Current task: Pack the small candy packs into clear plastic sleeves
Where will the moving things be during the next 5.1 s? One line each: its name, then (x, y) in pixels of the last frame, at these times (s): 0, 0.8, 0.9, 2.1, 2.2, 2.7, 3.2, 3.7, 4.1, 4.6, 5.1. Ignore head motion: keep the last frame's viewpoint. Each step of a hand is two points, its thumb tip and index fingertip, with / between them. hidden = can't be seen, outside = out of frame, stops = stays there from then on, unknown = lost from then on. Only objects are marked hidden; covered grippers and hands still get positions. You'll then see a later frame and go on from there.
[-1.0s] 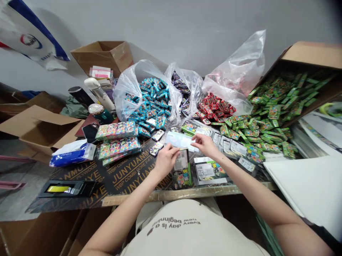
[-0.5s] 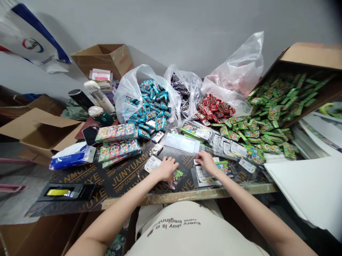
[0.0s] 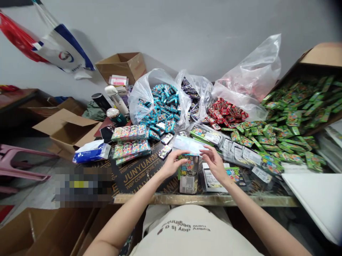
clear sleeve with green printed card: (189, 174) (187, 177) (187, 177) (133, 146) stops
clear sleeve with green printed card: (206, 134) (206, 134) (206, 134) (206, 134) (205, 135) (167, 144) (179, 168) (180, 176) (182, 172) (178, 171) (179, 169)
left hand: (188, 160)/(190, 153) (185, 162)/(184, 162) (184, 163)/(185, 162) (153, 152)/(149, 140) (158, 151)/(156, 141) (170, 143)/(181, 141) (184, 163)/(191, 161) (191, 172)/(194, 161) (185, 161)/(188, 163) (185, 171)/(191, 165) (183, 161)/(186, 159)
right hand: (204, 156)/(204, 148) (186, 155)/(191, 156) (184, 156)/(190, 158) (193, 146)/(191, 135) (195, 140)/(193, 136) (179, 164)/(173, 158) (188, 154)/(189, 144) (192, 170)/(188, 160) (188, 156)/(183, 155) (186, 167)/(188, 162) (187, 154)/(188, 141)

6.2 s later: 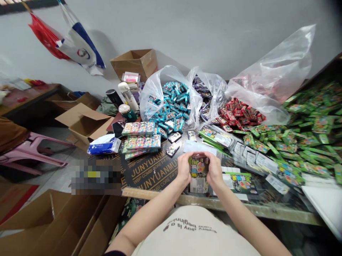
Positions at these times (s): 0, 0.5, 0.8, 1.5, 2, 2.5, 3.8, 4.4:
clear sleeve with green printed card: (198, 173) (200, 176) (201, 178) (203, 179) (187, 171) (172, 174) (166, 171) (157, 174)
blue candy pack: hidden hidden hidden hidden (179, 123) (178, 123) (185, 167) (175, 169)
left hand: (194, 152)/(197, 153) (199, 157)/(198, 155) (201, 163)/(202, 163) (201, 168)/(203, 168) (176, 155)/(174, 155) (173, 190)/(185, 167) (181, 183)/(178, 154) (172, 183)/(172, 162)
right hand: (206, 152)/(200, 154) (209, 158)/(205, 156) (210, 161)/(206, 160) (215, 167)/(210, 164) (189, 164)/(189, 153) (180, 130)/(182, 114) (189, 179)/(184, 157) (167, 155)/(165, 136)

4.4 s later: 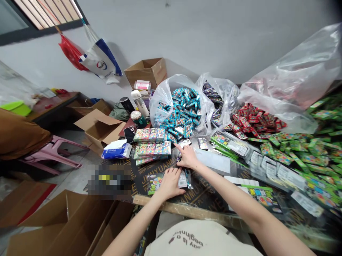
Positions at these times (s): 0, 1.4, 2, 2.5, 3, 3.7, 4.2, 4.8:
clear sleeve with green printed card: (168, 182) (176, 177) (186, 176) (183, 178) (185, 181) (189, 179) (192, 179) (196, 177)
blue candy pack: (189, 179) (196, 176) (206, 173) (205, 177) (206, 178) hidden hidden hidden
purple candy pack: (179, 158) (203, 176) (212, 170) (211, 176) (213, 178) (218, 184) (222, 182) (223, 181)
left hand: (184, 193)/(183, 171) (188, 189)/(191, 163) (198, 190)/(195, 159) (196, 190)/(197, 163) (196, 193)/(196, 165) (200, 193)/(202, 162) (203, 194)/(206, 164) (207, 192)/(206, 161)
right hand: (178, 162)/(176, 143) (206, 183)/(201, 165) (208, 184)/(207, 158) (210, 187)/(207, 166) (212, 188)/(208, 167) (221, 208)/(211, 171) (220, 206)/(213, 163) (222, 199)/(214, 166)

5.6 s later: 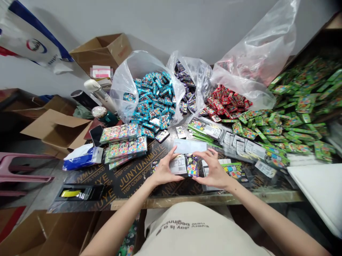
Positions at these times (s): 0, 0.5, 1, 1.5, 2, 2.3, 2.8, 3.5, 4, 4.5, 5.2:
clear sleeve with green printed card: (169, 166) (172, 162) (169, 167) (170, 168) (174, 167) (174, 164) (171, 170) (171, 170) (169, 169) (167, 170) (166, 176)
red candy pack: hidden hidden (203, 116) (197, 154) (195, 164) (191, 160) hidden hidden (188, 165) (186, 166) (184, 173)
green candy pack: hidden hidden hidden hidden hidden hidden (196, 148) (193, 172) (196, 172) (197, 163) (194, 165)
left hand: (183, 178)/(176, 145) (184, 171)/(179, 144) (186, 154)/(182, 146) (192, 167)/(187, 152) (180, 178)/(179, 151) (181, 172)/(179, 148) (191, 149)/(194, 149) (189, 166)/(192, 169) (181, 178)/(178, 153) (179, 180)/(174, 153) (177, 187)/(174, 160)
right hand: (196, 175)/(194, 155) (198, 139)/(196, 131) (207, 116)/(204, 117) (199, 163)/(196, 146) (196, 180)/(193, 154) (208, 149)/(207, 137) (205, 148)/(205, 138) (197, 179)/(194, 154) (201, 180)/(196, 158) (192, 170)/(193, 151) (189, 182)/(186, 179)

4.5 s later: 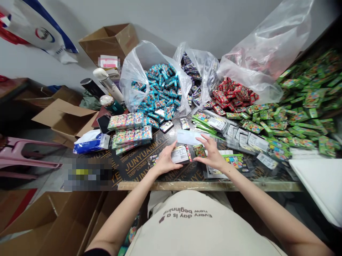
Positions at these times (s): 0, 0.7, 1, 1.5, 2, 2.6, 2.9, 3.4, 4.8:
clear sleeve with green printed card: (170, 157) (169, 163) (169, 164) (165, 159) (165, 160) (188, 155) (191, 164) (192, 164) (194, 164)
green candy pack: (199, 151) (197, 153) (197, 153) (199, 155) (187, 155) hidden hidden hidden hidden
left hand: (181, 166)/(177, 141) (179, 172)/(177, 148) (180, 174)/(178, 149) (176, 169)/(176, 146) (176, 170)/(176, 145) (184, 144)/(182, 139) (183, 144)/(184, 143) (189, 144)/(190, 143) (192, 148)/(197, 148)
right hand: (195, 158)/(196, 140) (191, 168)/(188, 165) (189, 170)/(185, 172) (206, 161)/(194, 146) (191, 165)/(186, 147) (200, 133)/(207, 125) (202, 136)/(205, 128) (202, 142)/(199, 143) (216, 151)/(217, 151)

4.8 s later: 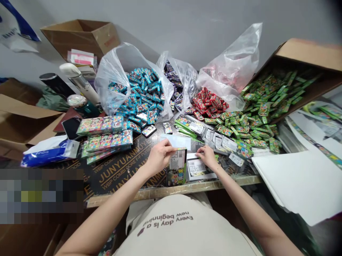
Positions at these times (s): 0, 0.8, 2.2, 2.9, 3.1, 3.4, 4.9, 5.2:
clear sleeve with green printed card: (176, 167) (175, 168) (171, 167) (170, 170) stops
left hand: (175, 152)/(179, 152) (172, 154)/(174, 155) (169, 153)/(171, 147) (172, 154)/(171, 151) (172, 152)/(171, 152) (171, 157)/(171, 155) (171, 157)/(166, 157) (171, 156)/(168, 152)
right hand: (197, 154)/(198, 154) (176, 148)/(179, 149) (202, 148)/(204, 149) (176, 150)/(184, 141) (176, 150)/(183, 140) (176, 152)/(184, 145) (171, 152)/(161, 146) (169, 153)/(168, 141)

